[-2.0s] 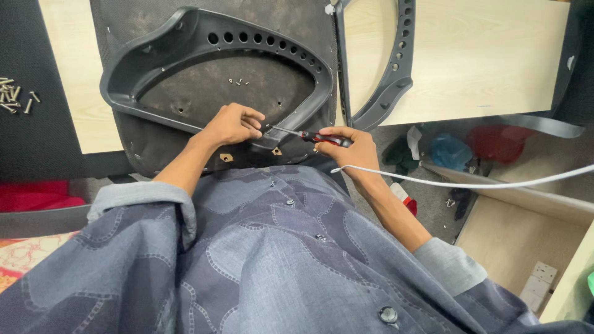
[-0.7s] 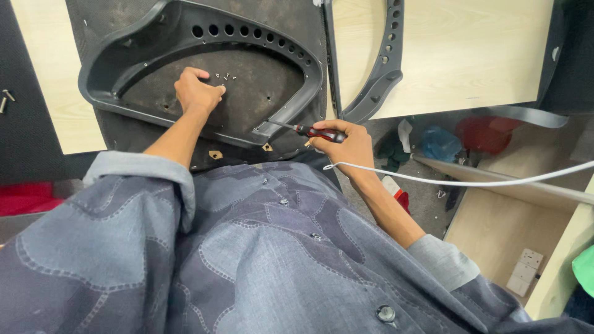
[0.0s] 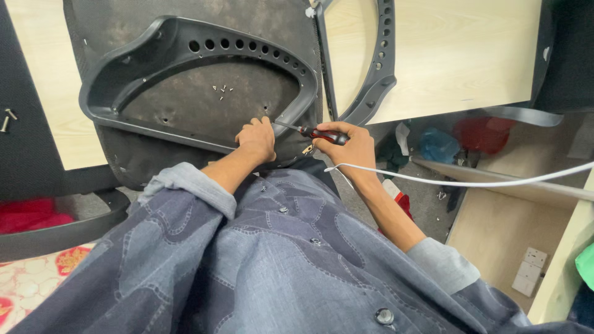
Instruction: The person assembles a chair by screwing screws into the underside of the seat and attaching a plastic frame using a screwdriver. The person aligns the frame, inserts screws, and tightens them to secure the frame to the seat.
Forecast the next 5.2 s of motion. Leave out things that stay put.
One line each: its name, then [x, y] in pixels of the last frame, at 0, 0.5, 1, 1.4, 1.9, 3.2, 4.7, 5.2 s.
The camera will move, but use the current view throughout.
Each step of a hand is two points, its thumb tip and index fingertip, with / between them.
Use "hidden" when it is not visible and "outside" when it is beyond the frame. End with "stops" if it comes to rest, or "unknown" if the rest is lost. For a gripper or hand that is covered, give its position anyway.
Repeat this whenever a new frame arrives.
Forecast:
black plastic armrest frame with holes: [215, 53] [212, 52] [220, 42] [228, 44] [231, 47] [230, 46] stops
screwdriver with red and black handle: [309, 132] [312, 132] [305, 132] [287, 132] [280, 130] [269, 135] stops
left hand: [272, 156]/[260, 126] [269, 146]/[253, 138] [241, 149]/[232, 130] [236, 154]/[225, 138] [243, 152]/[231, 134] [269, 126]/[272, 140] [270, 128]/[278, 136] [265, 127]/[278, 136]
right hand: [317, 142]/[320, 129] [319, 143]/[322, 129] [313, 141]/[315, 129] [293, 135]/[297, 126] [280, 132]/[284, 121] [261, 142]/[261, 119] [266, 149]/[264, 129] [268, 144]/[268, 131]

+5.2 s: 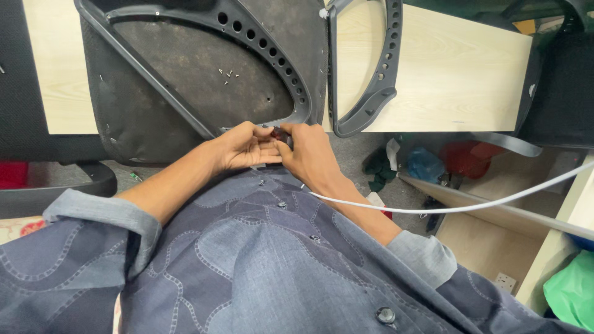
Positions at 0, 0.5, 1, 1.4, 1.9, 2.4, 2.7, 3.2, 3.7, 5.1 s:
screwdriver with red and black handle: [278, 135] [278, 142] [281, 136] [278, 139] [282, 134] [285, 143] [285, 136] [284, 142] [290, 137] [277, 129]
left hand: [271, 128]/[283, 139] [278, 132]/[285, 142] [278, 132]/[286, 145] [281, 130]/[289, 141] [277, 132]/[287, 138] [280, 128]/[287, 139] [280, 129]/[286, 137] [281, 129]/[287, 140] [274, 139]/[285, 144] [252, 144]/[254, 125]
right hand: [278, 143]/[278, 131] [277, 158]/[265, 134] [287, 154]/[278, 139] [292, 158]/[272, 147] [283, 143]/[285, 130] [288, 150]/[270, 128] [283, 146]/[283, 126] [292, 154]/[271, 134] [293, 149]/[288, 134] [270, 131]/[280, 129]

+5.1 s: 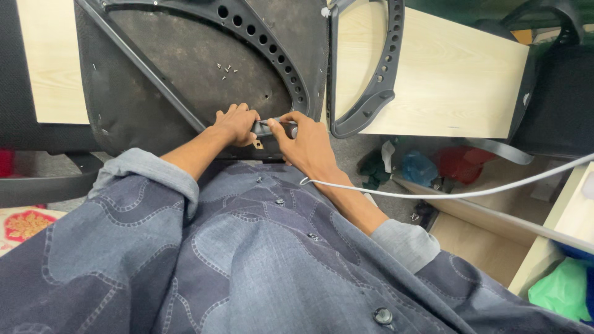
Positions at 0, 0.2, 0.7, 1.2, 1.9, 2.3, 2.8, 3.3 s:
right hand: [274, 128]/[284, 126] [276, 133]/[276, 121] [268, 130]/[283, 116] [285, 135]/[277, 121] [282, 135]/[279, 115] [276, 126]/[287, 117] [288, 135]/[276, 118] [281, 124]/[290, 118]

